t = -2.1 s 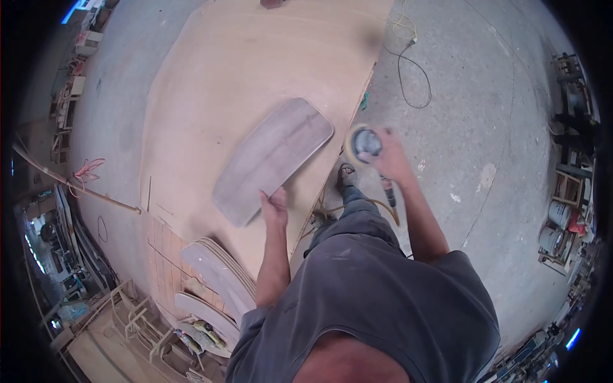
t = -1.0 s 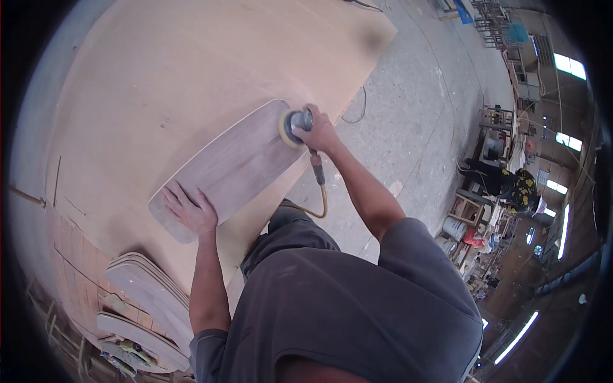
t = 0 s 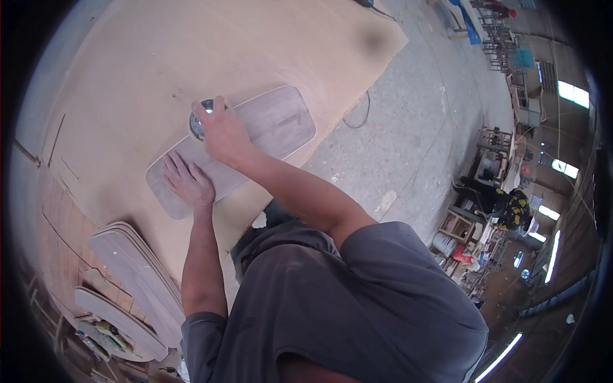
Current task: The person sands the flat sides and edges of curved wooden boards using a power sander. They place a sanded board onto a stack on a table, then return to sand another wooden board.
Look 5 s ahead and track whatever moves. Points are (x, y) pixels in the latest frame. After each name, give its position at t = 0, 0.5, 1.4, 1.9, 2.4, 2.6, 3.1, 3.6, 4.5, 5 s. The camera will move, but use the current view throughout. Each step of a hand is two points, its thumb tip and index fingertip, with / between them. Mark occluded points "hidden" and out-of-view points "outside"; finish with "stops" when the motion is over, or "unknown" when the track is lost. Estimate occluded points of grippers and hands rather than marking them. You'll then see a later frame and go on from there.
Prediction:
curved wooden board: (233, 148) (227, 151) (221, 159) (222, 156) (225, 154) (227, 151) (233, 149) (238, 148) (232, 148) (229, 147)
pneumatic orbital sander: (204, 120) (281, 86) (235, 132) (251, 159) (263, 160) (294, 138) (280, 72) (217, 99) (274, 104) (245, 108)
right hand: (213, 132)/(202, 105) (277, 88)/(297, 66) (235, 143)/(243, 109) (251, 174)/(258, 143) (263, 172)/(276, 141) (291, 146)/(308, 120) (278, 76)/(294, 54) (223, 110)/(214, 85) (272, 113)/(281, 83) (244, 121)/(249, 88)

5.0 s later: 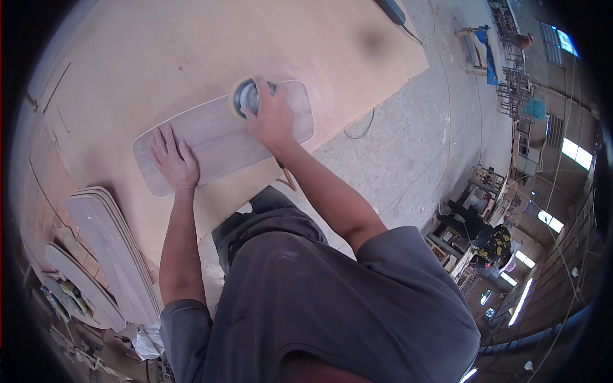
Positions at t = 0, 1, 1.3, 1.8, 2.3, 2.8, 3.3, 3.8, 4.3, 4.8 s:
curved wooden board: (223, 135) (227, 134) (231, 134) (233, 133) (234, 131) (264, 130) (271, 111) (276, 108) (270, 128) (294, 139)
pneumatic orbital sander: (249, 99) (303, 138) (305, 93) (308, 96) (311, 146) (325, 181) (339, 131) (310, 146) (356, 168) (381, 167)
left hand: (182, 142)/(167, 125) (176, 142)/(156, 132) (176, 141)/(156, 132) unknown
right hand: (245, 112)/(258, 78) (300, 146)/(318, 120) (303, 97)/(320, 75) (307, 98)/(320, 79) (309, 155)/(324, 130) (316, 197)/(334, 172) (339, 138)/(348, 116) (305, 172)/(311, 147) (353, 178)/(367, 163) (370, 182)/(389, 161)

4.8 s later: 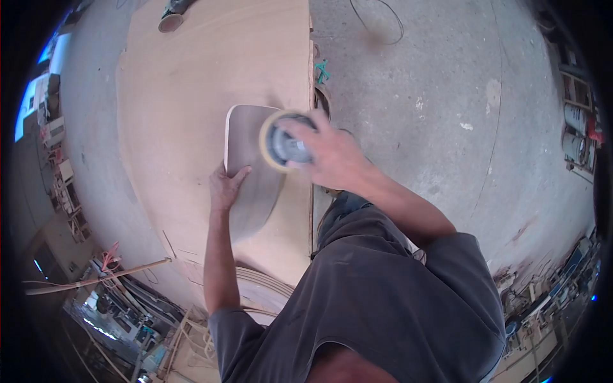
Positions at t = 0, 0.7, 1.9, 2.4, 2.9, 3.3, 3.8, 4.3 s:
curved wooden board: (253, 172) (261, 171) (263, 179) (267, 190) (263, 185) (264, 185) (264, 177) (281, 200)
pneumatic orbital sander: (287, 141) (266, 104) (249, 199) (265, 138) (266, 121) (273, 112) (261, 196) (320, 108)
left hand: (250, 169)/(240, 161) (263, 173)/(252, 173) (260, 222)/(251, 227) (263, 222)/(255, 230) (263, 221)/(253, 225) (265, 221)/(256, 223) (265, 222)/(254, 228) (280, 227)/(266, 213)
right hand: (299, 163)/(284, 127) (264, 105)/(253, 79) (265, 216)/(238, 219) (271, 151)/(250, 122) (270, 128)/(261, 94) (270, 114)/(268, 85) (277, 211)/(248, 210) (325, 119)/(324, 81)

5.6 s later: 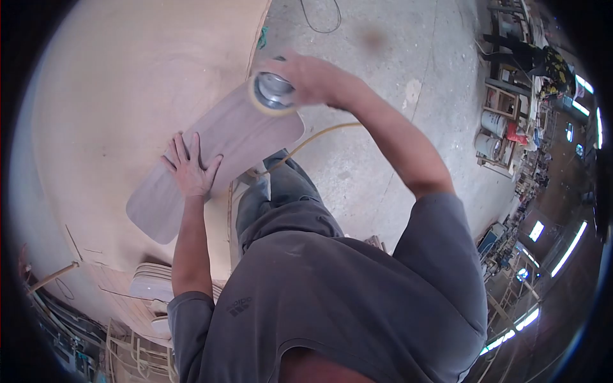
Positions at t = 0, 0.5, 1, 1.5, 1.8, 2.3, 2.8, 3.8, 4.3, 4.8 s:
curved wooden board: (216, 153) (214, 152) (202, 145) (176, 180) (119, 211) (310, 203) (456, 133) (498, 69) (506, 23) (517, 8)
pneumatic orbital sander: (273, 89) (300, 140) (268, 159) (219, 92) (175, 111) stops
left hand: (218, 157)/(195, 132) (218, 156)/(197, 134) (178, 184)/(158, 178) (187, 239)/(196, 239) (168, 271)/(175, 251) (191, 342)/(159, 228) (520, 137)/(505, 109) (506, 69)/(497, 63) (505, 20)/(501, 17) (518, 2)/(515, 1)
right hand: (285, 95)/(257, 68) (298, 165)/(316, 144) (268, 183)/(287, 156) (212, 118)/(224, 74) (158, 199)/(153, 161) (370, 260)/(370, 228) (467, 200)/(457, 192) (515, 92)/(510, 90) (524, 45)/(520, 46) (529, 18)/(526, 16)

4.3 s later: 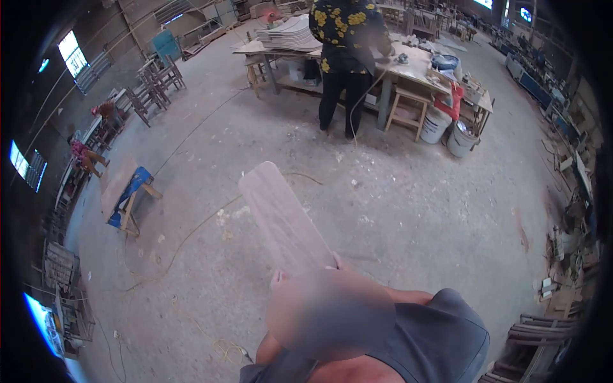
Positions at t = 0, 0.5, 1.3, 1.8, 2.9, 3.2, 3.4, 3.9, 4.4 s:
curved wooden board: (287, 225) (245, 131) (270, 30) (280, 23) (288, 27) (288, 27) (288, 27) hidden hidden
left hand: (283, 272)/(280, 269) (228, 157)/(230, 155) (217, 111)/(218, 111) (225, 112)/(227, 115) (232, 101)/(231, 103) (251, 94)/(250, 96) (268, 96)/(270, 95) (275, 141)/(277, 144) (295, 234)/(300, 236)
right hand: (326, 268)/(331, 255) (249, 147)/(249, 148) (258, 33)/(258, 34) (271, 22)/(268, 24) (275, 86)/(282, 89) (263, 147)/(257, 149) (238, 168)/(237, 171) (212, 179)/(211, 178) (202, 217)/(205, 216)

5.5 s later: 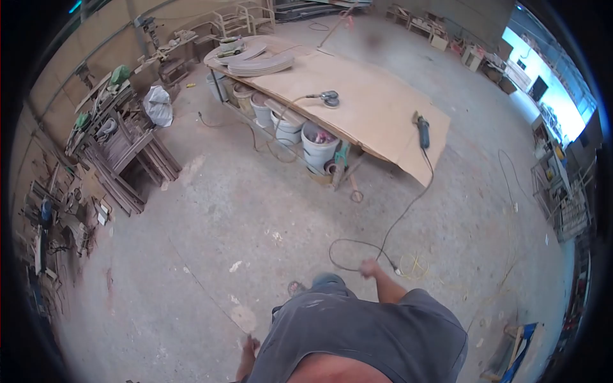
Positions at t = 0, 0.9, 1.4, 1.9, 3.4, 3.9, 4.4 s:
pneumatic orbital sander: (329, 98) (329, 98) (332, 96) (320, 99) (302, 94) (301, 78) (324, 98)
curved wooden board: (261, 63) (261, 63) (261, 63) (262, 63) (297, 93) (298, 80) (293, 75)
left hand: (251, 328)/(258, 333) (205, 178)/(206, 182) (218, 79)/(217, 82) (237, 62)/(234, 62) (286, 70)/(287, 74) (289, 60)/(289, 65) (283, 58)/(283, 63)
right hand: (363, 275)/(361, 269) (313, 90)/(327, 86) (325, 89)/(339, 87) (315, 92)/(327, 91) (298, 88)/(307, 87) (301, 74)/(311, 74) (320, 91)/(330, 90)

